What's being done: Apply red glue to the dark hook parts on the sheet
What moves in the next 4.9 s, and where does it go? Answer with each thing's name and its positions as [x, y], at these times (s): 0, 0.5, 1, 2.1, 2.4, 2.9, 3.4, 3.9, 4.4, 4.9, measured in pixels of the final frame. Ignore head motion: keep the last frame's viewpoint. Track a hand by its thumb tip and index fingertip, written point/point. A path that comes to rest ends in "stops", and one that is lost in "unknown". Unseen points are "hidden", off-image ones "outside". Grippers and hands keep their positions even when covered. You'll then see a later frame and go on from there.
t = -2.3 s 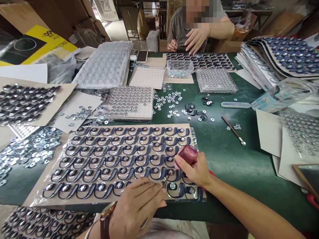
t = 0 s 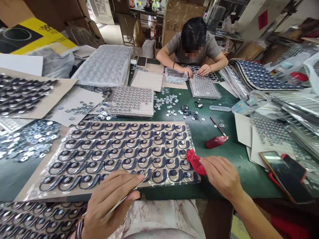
red glue bottle: [216, 141] [216, 141] [216, 141] [216, 141] [216, 141] [216, 141] [216, 141] [216, 141] [216, 141] [201, 133]
metal tweezers: [125, 198] [219, 189] [229, 172] [201, 173] [183, 172] [182, 171] [182, 172] [186, 174] [175, 185] [160, 201]
small silver disc: hidden [215, 167] [215, 167] [188, 174] [173, 173] [174, 173] [174, 174] hidden hidden hidden
left hand: [134, 192]/[142, 180] [216, 212]/[222, 204] [205, 185]/[214, 184] [160, 183]/[168, 180] [171, 188]/[173, 177] [172, 188]/[173, 177] [171, 187]/[173, 177] [180, 181]/[181, 172] [181, 182]/[185, 170] [163, 195]/[169, 179]
right hand: [205, 167]/[199, 163] [224, 191]/[214, 185] [236, 176]/[229, 172] [210, 175]/[202, 170] [187, 169]/[179, 167] [187, 170]/[181, 167] [189, 174]/[181, 170] [201, 178]/[188, 172] [199, 181]/[187, 183] [199, 133]/[200, 132]

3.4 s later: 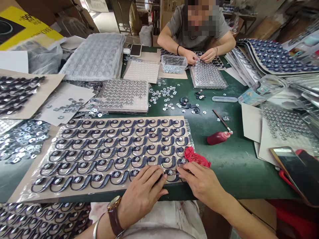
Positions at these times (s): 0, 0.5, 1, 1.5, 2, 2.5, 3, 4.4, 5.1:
red glue bottle: [218, 138] [218, 138] [218, 138] [200, 128] [185, 148] [182, 156] [182, 156] stops
metal tweezers: [178, 173] [182, 175] [169, 189] [149, 209] [160, 221] [161, 221] [160, 223] [156, 213] [148, 186]
left hand: [166, 189]/[168, 178] [174, 183]/[176, 173] [174, 187]/[179, 173] [153, 202]/[161, 184] [167, 204]/[172, 191] [170, 201]/[174, 190] [170, 201]/[173, 190] [165, 197]/[171, 187] [160, 180]/[166, 178]
right hand: [186, 174]/[178, 169] [199, 179]/[185, 172] [194, 190]/[180, 190] [198, 130]/[199, 128] [178, 150]/[177, 150] [172, 162]/[175, 159] [172, 160]/[175, 158] [174, 157]/[178, 162] [175, 159]/[178, 162]

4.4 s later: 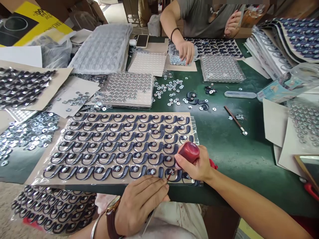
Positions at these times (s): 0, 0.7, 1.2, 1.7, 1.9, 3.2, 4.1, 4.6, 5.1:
red glue bottle: [188, 153] [187, 156] [217, 160] [209, 164] [209, 162] [212, 160] [216, 140] [213, 144] [232, 123]
metal tweezers: [152, 214] [145, 185] [173, 224] [177, 225] [176, 224] [172, 211] [172, 201] [174, 199] hidden
left hand: [163, 198]/[170, 188] [158, 179]/[165, 178] [185, 206]/[190, 196] [189, 208]/[193, 197] [188, 206]/[192, 196] [183, 198]/[191, 190] [186, 188]/[192, 183] [186, 183]/[190, 175] [176, 169]/[185, 164]
right hand: [175, 156]/[179, 162] [176, 159]/[179, 163] [206, 160]/[205, 158] [198, 167]/[198, 162] [199, 164]/[199, 161] [201, 162]/[204, 163] [205, 144]/[207, 143] [210, 141]/[207, 139] [218, 126]/[208, 132]

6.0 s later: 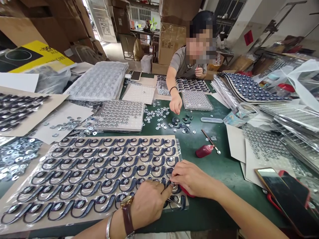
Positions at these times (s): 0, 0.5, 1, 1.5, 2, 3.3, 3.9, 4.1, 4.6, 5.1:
metal tweezers: hidden hidden hidden hidden hidden [159, 183] [152, 184] [152, 184] [152, 186] [153, 187]
left hand: [163, 196]/[172, 189] [162, 194]/[170, 192] [163, 195]/[171, 190] [163, 194]/[173, 186] [162, 192]/[174, 187] [170, 182]/[162, 194] [156, 183]/[154, 189] [154, 184]/[153, 190] [153, 186]/[154, 189] [154, 188]/[154, 192]
right hand: [177, 181]/[174, 185] [176, 185]/[174, 184] [176, 185]/[173, 183] [191, 165]/[186, 164] [197, 171]/[191, 165] [181, 195]/[173, 191] [178, 169]/[173, 169] [175, 175]/[170, 172] [175, 173]/[170, 166] [174, 171]/[171, 169]

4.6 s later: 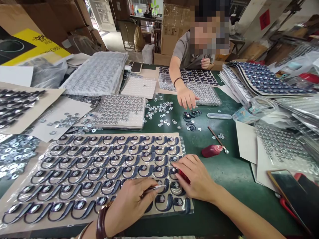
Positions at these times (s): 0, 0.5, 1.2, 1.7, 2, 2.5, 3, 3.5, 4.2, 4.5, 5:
red glue bottle: [212, 151] [212, 151] [212, 151] [212, 151] [197, 142] [189, 151] [187, 156] [187, 155] [188, 152] stops
metal tweezers: [155, 189] [155, 190] [156, 190] [157, 186] [163, 202] [166, 211] [172, 207] [172, 207] [170, 206] [165, 202] [164, 201]
left hand: [155, 189]/[156, 191] [156, 191]/[157, 195] [158, 191]/[158, 195] [153, 185]/[163, 179] [169, 198]/[175, 184] [174, 196]/[179, 185] [179, 197]/[180, 187] [181, 197]/[180, 188] [179, 194]/[181, 186] [174, 190]/[179, 183] [174, 188]/[178, 181]
right hand: [179, 174]/[173, 167] [177, 173]/[175, 170] [177, 174]/[173, 170] [203, 156]/[187, 146] [194, 142]/[192, 138] [182, 152]/[183, 150] [179, 159]/[181, 157] [179, 158]/[181, 156] [180, 154]/[182, 154] [181, 154]/[185, 156] [181, 155]/[185, 157]

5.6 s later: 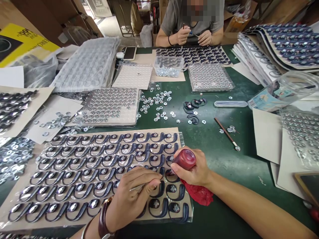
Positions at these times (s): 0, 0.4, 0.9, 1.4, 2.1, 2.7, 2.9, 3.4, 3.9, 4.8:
red glue bottle: [184, 161] [192, 142] [185, 143] [183, 144] [186, 140] [187, 140] [188, 141] [187, 141] [186, 143] [181, 130]
metal tweezers: [145, 185] [146, 190] [164, 170] [164, 205] [164, 205] [167, 173] [166, 171] [154, 196] [148, 177] [159, 189]
left hand: [155, 180]/[163, 179] [157, 186]/[164, 184] [165, 186]/[171, 176] [169, 193]/[175, 181] [167, 193]/[175, 181] [170, 189]/[174, 180] [169, 186]/[173, 178] [165, 181]/[171, 175] [158, 173]/[166, 169] [165, 175]/[170, 164]
right hand: [172, 165]/[178, 164] [180, 147]/[181, 148] [176, 145]/[178, 143] [174, 148]/[176, 145] [176, 142]/[179, 143] [176, 143]/[179, 146] [177, 143]/[180, 145] [176, 144]/[179, 146] [175, 147]/[179, 145] [173, 134]/[174, 132]

